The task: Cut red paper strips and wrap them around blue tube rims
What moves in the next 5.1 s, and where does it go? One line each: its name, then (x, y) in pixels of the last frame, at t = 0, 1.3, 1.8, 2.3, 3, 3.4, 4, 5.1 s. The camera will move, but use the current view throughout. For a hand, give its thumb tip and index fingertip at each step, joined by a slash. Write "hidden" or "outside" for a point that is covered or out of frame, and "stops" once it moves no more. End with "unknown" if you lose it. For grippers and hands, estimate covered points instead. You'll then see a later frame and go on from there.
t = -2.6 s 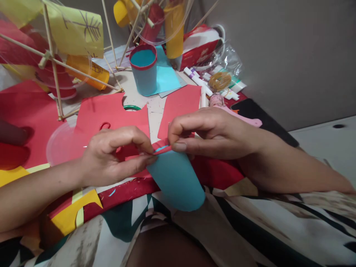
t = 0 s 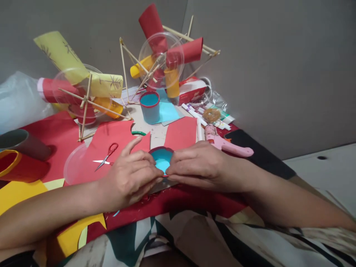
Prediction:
blue paper tube with red rim: (161, 166) (165, 169) (160, 169) (161, 170) (166, 169) (165, 172) stops
left hand: (159, 177)/(162, 177) (159, 175)/(162, 169) (159, 173)/(164, 165) (150, 166)/(152, 158) (153, 171)/(162, 164) (152, 170)/(160, 171) (151, 167)/(157, 168) (143, 170)/(154, 179)
right hand: (170, 178)/(169, 178) (173, 165)/(171, 168) (168, 168)/(162, 167) (168, 168)/(166, 167) (170, 167)/(164, 166) (168, 174)/(162, 167) (169, 169)/(166, 168) (169, 173)/(166, 172)

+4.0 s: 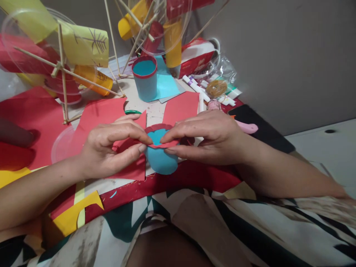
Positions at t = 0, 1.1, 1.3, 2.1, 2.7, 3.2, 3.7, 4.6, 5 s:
left hand: (146, 149)/(153, 150) (137, 153)/(149, 163) (137, 159)/(152, 164) (148, 158)/(154, 165) (144, 178)/(150, 176) (153, 161)/(156, 162) (158, 160)/(156, 157) (156, 158)/(156, 161) (158, 153)/(155, 156)
right hand: (167, 150)/(163, 149) (167, 155)/(164, 154) (168, 155)/(165, 153) (168, 157)/(167, 155) (169, 158)/(170, 159) (169, 158)/(168, 158) (166, 156)/(161, 150) (170, 154)/(171, 156) (169, 146)/(168, 146)

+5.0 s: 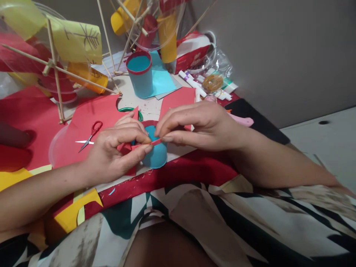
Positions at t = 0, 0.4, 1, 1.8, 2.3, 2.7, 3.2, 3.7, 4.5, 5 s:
blue paper tube with red rim: (154, 148) (157, 151) (144, 159) (143, 170) (143, 161) (139, 156) (142, 153) (141, 156) (141, 155) (144, 153)
left hand: (153, 149)/(150, 152) (152, 149)/(153, 151) (143, 151)/(143, 148) (133, 160)/(138, 164) (134, 150)/(140, 144) (142, 151)/(148, 142) (144, 153)/(141, 158) (148, 153)/(148, 144) (148, 156)/(149, 145) (143, 156)/(147, 154)
right hand: (163, 141)/(163, 142) (160, 145)/(159, 144) (152, 145)/(146, 137) (151, 156)/(149, 151) (154, 145)/(146, 140) (151, 150)/(146, 148) (153, 149)/(145, 153) (152, 149)/(151, 153) (154, 151)/(153, 147) (154, 151)/(151, 145)

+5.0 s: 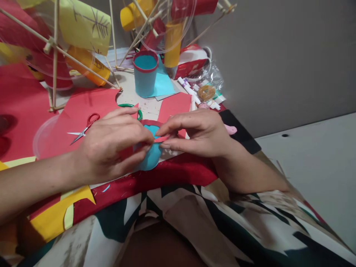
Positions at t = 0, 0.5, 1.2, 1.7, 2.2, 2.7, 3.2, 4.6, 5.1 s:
blue paper tube with red rim: (150, 148) (152, 147) (150, 150) (153, 143) (153, 146) (156, 146) (155, 133) (126, 141) (140, 130)
left hand: (149, 150)/(153, 148) (148, 159)/(150, 155) (158, 156)/(153, 159) (150, 147)/(154, 136) (153, 146)/(151, 147) (155, 153)/(155, 155) (153, 154)/(151, 154) (131, 160)/(98, 115) (131, 137)/(115, 113)
right hand: (160, 146)/(157, 141) (163, 147)/(156, 144) (161, 150)/(159, 152) (165, 138)/(167, 144) (162, 144)/(157, 147) (160, 150)/(160, 154) (171, 150)/(165, 149) (267, 106)/(211, 114) (180, 139)/(173, 140)

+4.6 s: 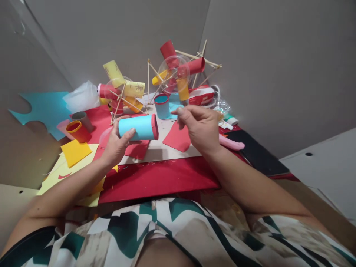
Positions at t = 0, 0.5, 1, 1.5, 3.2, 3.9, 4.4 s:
blue paper tube with red rim: (139, 128) (147, 126) (152, 128) (151, 125) (150, 132) stops
left hand: (136, 129)/(131, 119) (143, 129)/(140, 121) (151, 142)/(143, 124) (149, 138)/(144, 122) (143, 131)/(145, 122) (151, 139)/(150, 127) (152, 144)/(146, 122)
right hand: (174, 110)/(170, 116) (156, 125)/(164, 134) (162, 115)/(170, 129) (163, 115)/(167, 129) (159, 119)/(164, 133) (158, 118)/(168, 136) (158, 122)/(165, 135)

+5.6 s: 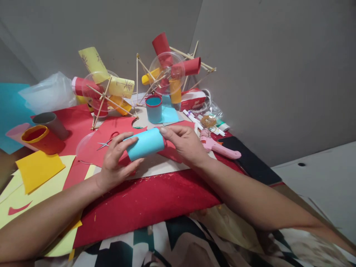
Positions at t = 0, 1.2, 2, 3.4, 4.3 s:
blue paper tube with red rim: (146, 144) (145, 137) (148, 140) (151, 142) (147, 155)
left hand: (141, 158)/(139, 139) (143, 154)/(136, 132) (143, 161)/(140, 139) (146, 166)/(145, 142) (152, 167)/(144, 134)
right hand: (160, 127)/(160, 142) (160, 130)/(162, 142) (165, 125)/(162, 135) (161, 130)/(166, 142) (157, 150)/(156, 153)

